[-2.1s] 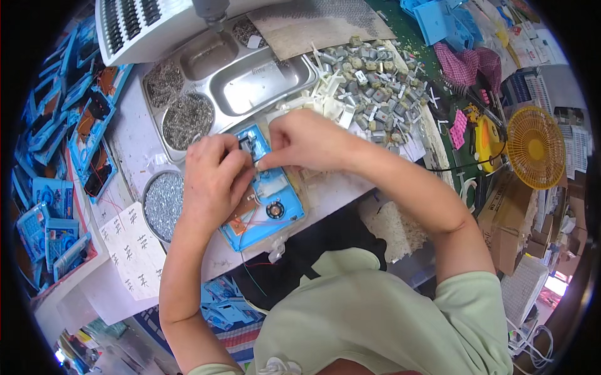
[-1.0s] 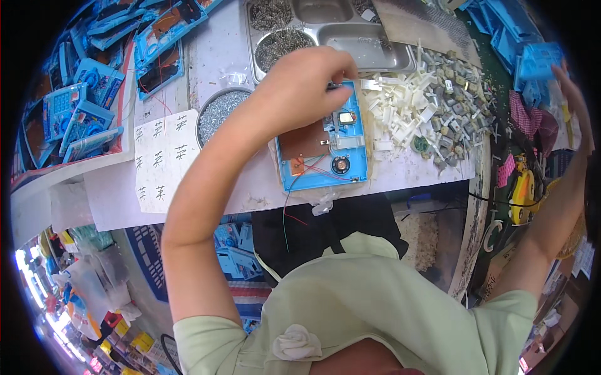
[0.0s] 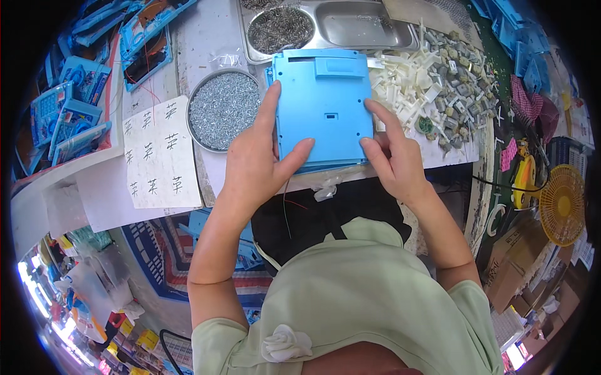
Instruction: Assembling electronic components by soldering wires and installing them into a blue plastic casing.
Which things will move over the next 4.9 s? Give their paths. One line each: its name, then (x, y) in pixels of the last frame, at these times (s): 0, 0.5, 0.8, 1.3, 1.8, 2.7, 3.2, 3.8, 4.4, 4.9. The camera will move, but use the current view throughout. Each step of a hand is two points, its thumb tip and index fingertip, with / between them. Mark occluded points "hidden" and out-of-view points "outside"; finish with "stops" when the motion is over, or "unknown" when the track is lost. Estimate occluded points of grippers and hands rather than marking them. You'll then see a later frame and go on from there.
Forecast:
blue plastic back cover: (322, 108) (324, 112) (316, 115) stops
left hand: (309, 145)/(269, 89) (315, 150)/(276, 93) (303, 156)/(266, 113) (237, 131)/(227, 118) (220, 120)/(214, 126) (270, 89)/(261, 95) (269, 96)/(257, 99) (205, 112)/(202, 114) (335, 140)/(328, 137) (353, 139)/(348, 138)
right hand: (365, 143)/(371, 102) (370, 150)/(370, 113) (362, 147)/(354, 107) (370, 142)/(354, 115) (245, 101)/(241, 92) (348, 53)/(353, 49) (334, 35)/(326, 29) (215, 75)/(223, 71) (359, 104)/(362, 99) (366, 101)/(369, 95)

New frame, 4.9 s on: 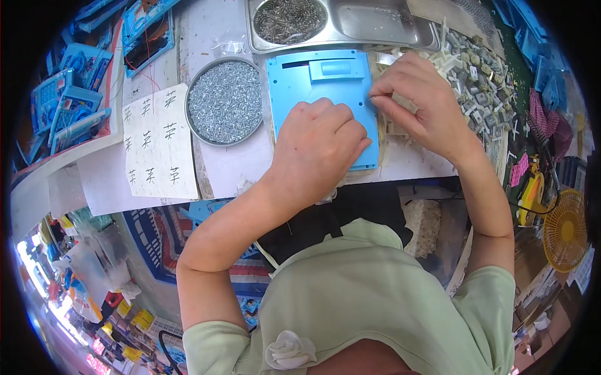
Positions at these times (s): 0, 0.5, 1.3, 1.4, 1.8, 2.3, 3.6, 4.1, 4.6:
gray electric screwdriver: hidden hidden hidden hidden hidden hidden outside (509, 22) (509, 176)
left hand: (362, 142)/(357, 140) (365, 141)/(355, 134) (355, 144)/(356, 137) (355, 148)/(356, 139) (350, 137)/(347, 125) (346, 157)/(345, 156) (357, 135)/(360, 114) (311, 133)/(308, 117) (215, 83)/(206, 90)
right hand: (379, 102)/(383, 96) (389, 106)/(392, 98) (403, 104)/(405, 95) (400, 108)/(403, 99) (380, 122)/(383, 113) (376, 135)/(373, 123) (559, 92)/(535, 46) (542, 190)/(535, 136) (514, 232)/(520, 169)

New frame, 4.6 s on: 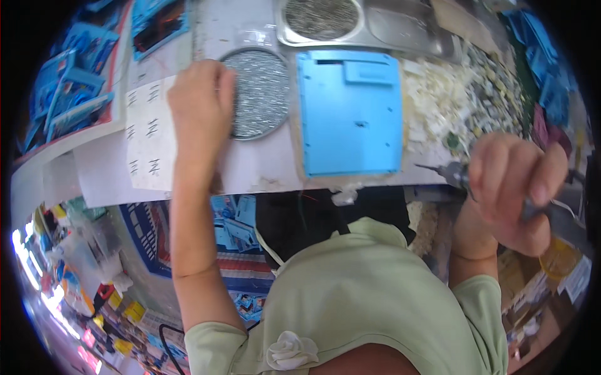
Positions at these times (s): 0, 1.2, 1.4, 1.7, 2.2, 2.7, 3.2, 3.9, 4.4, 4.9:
gray electric screwdriver: (531, 199) (486, 246) (519, 220) (502, 206) (503, 165) (489, 158) (486, 218) (508, 146) (506, 36) (515, 31)
left hand: (234, 74)/(223, 81) (352, 144)/(344, 142) (352, 147)/(346, 140) (353, 151)/(349, 143) (352, 146)/(349, 139) (354, 145)/(350, 140) (355, 145)/(349, 140) (354, 149)/(348, 144) stops
right hand: (530, 243)/(538, 193) (427, 246)/(438, 217) (449, 238)/(455, 202) (444, 231)/(449, 188) (437, 201)/(439, 153) (434, 199)/(434, 149) (414, 230)/(425, 192) (431, 145)/(440, 129) (448, 40)/(438, 30) (523, 79)/(491, 27)

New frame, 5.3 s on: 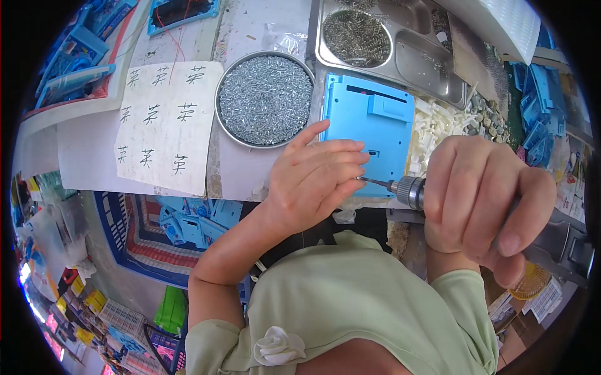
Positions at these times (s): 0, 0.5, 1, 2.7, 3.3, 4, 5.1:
gray electric screwdriver: (535, 230) (519, 216) (537, 129) (506, 224) (504, 246) (438, 204) (438, 236)
left hand: (358, 177)/(357, 172) (343, 184)/(346, 172) (315, 143)/(299, 133) (343, 179)/(326, 180) (334, 197)/(323, 194) (306, 167)/(297, 171) (312, 182)/(340, 163)
right hand: (497, 303)/(504, 253) (465, 282)/(466, 218) (493, 113)/(467, 73) (461, 290)/(448, 231) (442, 314)/(431, 261) (317, 211)/(344, 184) (355, 244)/(367, 216)

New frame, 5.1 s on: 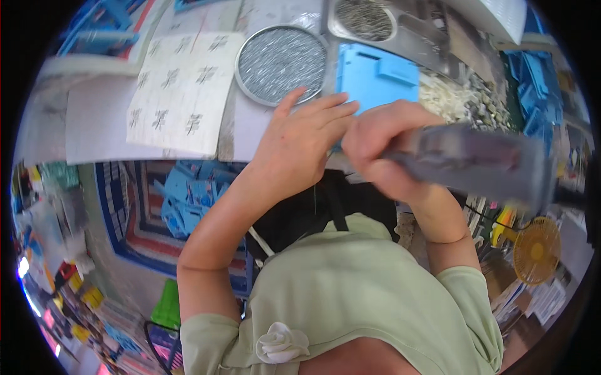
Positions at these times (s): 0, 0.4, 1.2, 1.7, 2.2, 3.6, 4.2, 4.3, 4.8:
blue casing with circuit board and speaker: (374, 92) (374, 92) (382, 114) (186, 230) hidden hidden hidden hidden hidden
blue plastic back cover: (375, 89) (375, 89) (382, 114) (186, 230) hidden hidden hidden hidden hidden
gray electric screwdriver: (455, 159) (518, 134) (527, 145) (515, 127) (534, 111) (457, 28) stops
blue casing with circuit board and loose wires: hidden hidden hidden outside outside (389, 108) (370, 103) stops
left hand: (323, 143)/(351, 122) (374, 124)/(396, 110) (388, 72)/(398, 51) (181, 233)/(186, 225) outside (349, 174)/(362, 166) (349, 159)/(357, 151) (363, 171)/(376, 160) (314, 160)/(312, 156)
right hand: (377, 161)/(386, 136) (489, 107)/(486, 94) (547, 162)/(543, 135) (545, 135)/(539, 114) (526, 114)/(514, 74) (434, 104)/(417, 100) (400, 203)/(398, 195) (400, 224)/(396, 214) (352, 160)/(354, 144)

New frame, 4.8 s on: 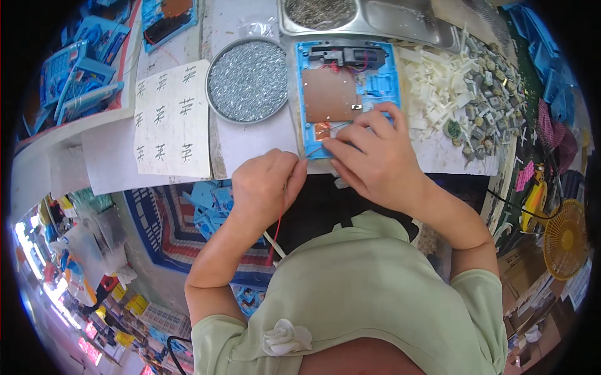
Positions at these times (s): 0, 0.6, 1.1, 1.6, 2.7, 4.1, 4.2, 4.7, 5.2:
white plastic plunger: hidden hidden hidden hidden hidden (431, 167) (431, 167) (434, 166) (409, 118)
small metal spring: hidden hidden hidden hidden hidden (404, 173) (403, 171) (406, 166) (380, 114)
left hand: (302, 166)/(299, 163) (309, 166)/(309, 156) (310, 169)/(313, 157) (305, 167)/(312, 155) (334, 134)/(340, 116) (382, 121)/(384, 107) (383, 111)/(383, 97) (379, 109)/(375, 101) (346, 99)/(345, 91)

